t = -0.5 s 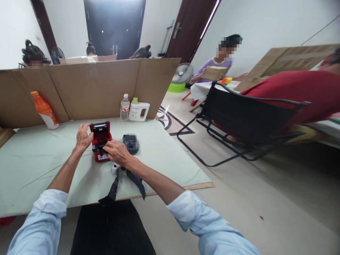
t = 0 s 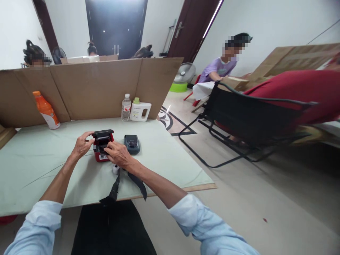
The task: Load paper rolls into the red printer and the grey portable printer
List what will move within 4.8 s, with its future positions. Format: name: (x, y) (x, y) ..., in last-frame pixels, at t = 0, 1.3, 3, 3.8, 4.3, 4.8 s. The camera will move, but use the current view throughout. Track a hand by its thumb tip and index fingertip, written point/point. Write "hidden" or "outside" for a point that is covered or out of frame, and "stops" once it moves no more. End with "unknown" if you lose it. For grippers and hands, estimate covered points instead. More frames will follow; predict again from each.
red printer with black lid: (103, 146) (104, 145) (68, 154) (70, 151) stops
left hand: (94, 139)/(95, 133) (99, 155)/(98, 144) (62, 165)/(58, 147) (64, 162)/(64, 151) (59, 163)/(57, 148) (99, 169)/(101, 164)
right hand: (106, 153)/(106, 153) (111, 154)/(107, 147) (75, 162)/(75, 145) (76, 163)/(74, 148) (88, 154)/(84, 139) (147, 147)/(144, 147)

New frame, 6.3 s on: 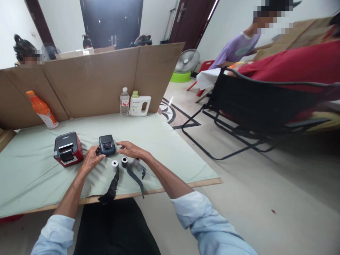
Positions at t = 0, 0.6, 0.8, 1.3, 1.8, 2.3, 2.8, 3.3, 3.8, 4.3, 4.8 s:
white roll with patterned tail: (136, 162) (136, 162) (136, 162) (132, 164) (128, 166) stops
left hand: (104, 155)/(102, 147) (104, 157)/(102, 150) (103, 159)/(103, 153) (122, 165)/(124, 162) (116, 164)/(117, 160) (101, 149)/(103, 147) (99, 146)/(103, 146) (100, 143)/(100, 142) stops
right hand: (118, 151)/(115, 147) (128, 151)/(125, 154) (126, 153)/(125, 156) (123, 156)/(121, 160) (122, 157)/(121, 161) (116, 152)/(114, 147) (114, 154)/(113, 145) stops

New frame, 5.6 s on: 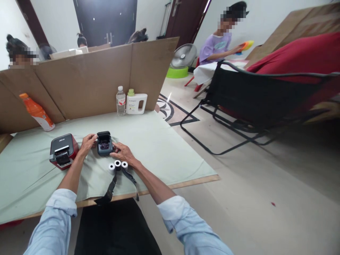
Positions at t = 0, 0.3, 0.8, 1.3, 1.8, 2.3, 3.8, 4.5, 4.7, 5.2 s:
white roll with patterned tail: (124, 166) (124, 166) (124, 166) (124, 166) (124, 166) (124, 166) (130, 156) (107, 150) (107, 151) (111, 153)
dark printed paper roll: hidden hidden hidden (104, 137) (109, 144) (136, 152) (149, 159) (122, 163) (124, 166) (124, 166)
left hand: (99, 135)/(98, 136) (100, 137)/(100, 134) (100, 144)/(103, 140) (99, 137)/(101, 139) (109, 140)/(107, 143) (126, 152)/(127, 150) (130, 161)/(132, 156) (111, 155)/(109, 147) (110, 157)/(109, 148) (116, 161)/(115, 151)
right hand: (110, 154)/(109, 144) (110, 154)/(110, 143) (111, 153)/(110, 144) (112, 148)/(111, 138) (119, 147)/(117, 140) (140, 150)/(141, 154) (155, 161)/(151, 163) (130, 178)/(128, 176) (130, 190)/(129, 173) (114, 158)/(111, 152)

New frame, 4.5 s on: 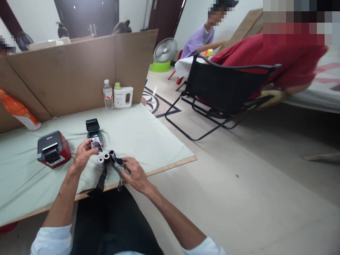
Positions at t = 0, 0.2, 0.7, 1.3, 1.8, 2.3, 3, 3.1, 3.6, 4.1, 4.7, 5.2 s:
grey portable printer: (94, 131) (94, 131) (94, 131) (94, 131) (94, 131) (94, 131) (94, 131) (94, 131) (94, 131) (94, 131) (91, 140) (91, 140)
white roll with patterned tail: (96, 145) (96, 146) (100, 147) (101, 149) (102, 150) (100, 154) (95, 135) (94, 135) (94, 136) (94, 139) (93, 142) hidden
left hand: (100, 149)/(98, 141) (100, 151)/(98, 143) (105, 154)/(104, 145) (105, 153)/(104, 147) (100, 157)/(100, 144) (100, 157)/(100, 148) (92, 138)/(97, 133) (90, 138)/(96, 133) (89, 138)/(95, 134) (86, 135)/(85, 126) (89, 147)/(91, 136) (94, 151)/(91, 137)
right hand: (121, 169)/(118, 167) (121, 180)/(119, 164) (104, 151)/(101, 146) (102, 150)/(105, 150) (104, 144)/(108, 144) (101, 152)/(100, 151) (101, 139)/(97, 138) (100, 138)/(97, 138) (99, 139)/(96, 140) (98, 141)/(97, 142) (98, 142)/(96, 144) (97, 145)/(95, 144)

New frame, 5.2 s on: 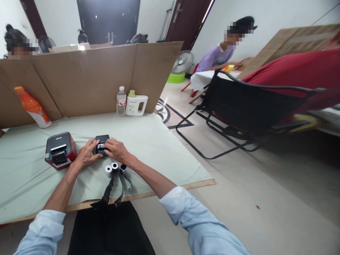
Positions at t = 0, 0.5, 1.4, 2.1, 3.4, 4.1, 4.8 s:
grey portable printer: (103, 145) (104, 146) (104, 145) (132, 145) (129, 146) stops
right hand: (105, 150)/(103, 149) (108, 156)/(105, 140) (108, 155)/(108, 139) (136, 154)/(139, 139) (139, 162)/(138, 159) (140, 162)/(138, 159) (144, 157)/(139, 155)

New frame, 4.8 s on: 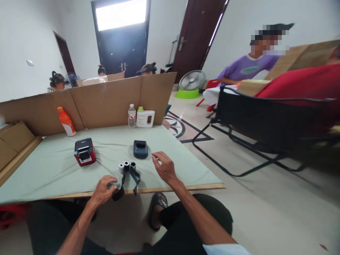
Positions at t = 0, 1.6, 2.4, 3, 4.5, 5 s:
red printer with black lid: (85, 152) (100, 155) (111, 151) (111, 149) stops
wide black paper roll: hidden hidden hidden hidden (111, 151) (109, 143)
right hand: (153, 157)/(149, 156) (105, 161)/(101, 151) (118, 157)/(116, 143) (118, 157)/(116, 141) (116, 156)/(112, 142) (111, 141)/(110, 145)

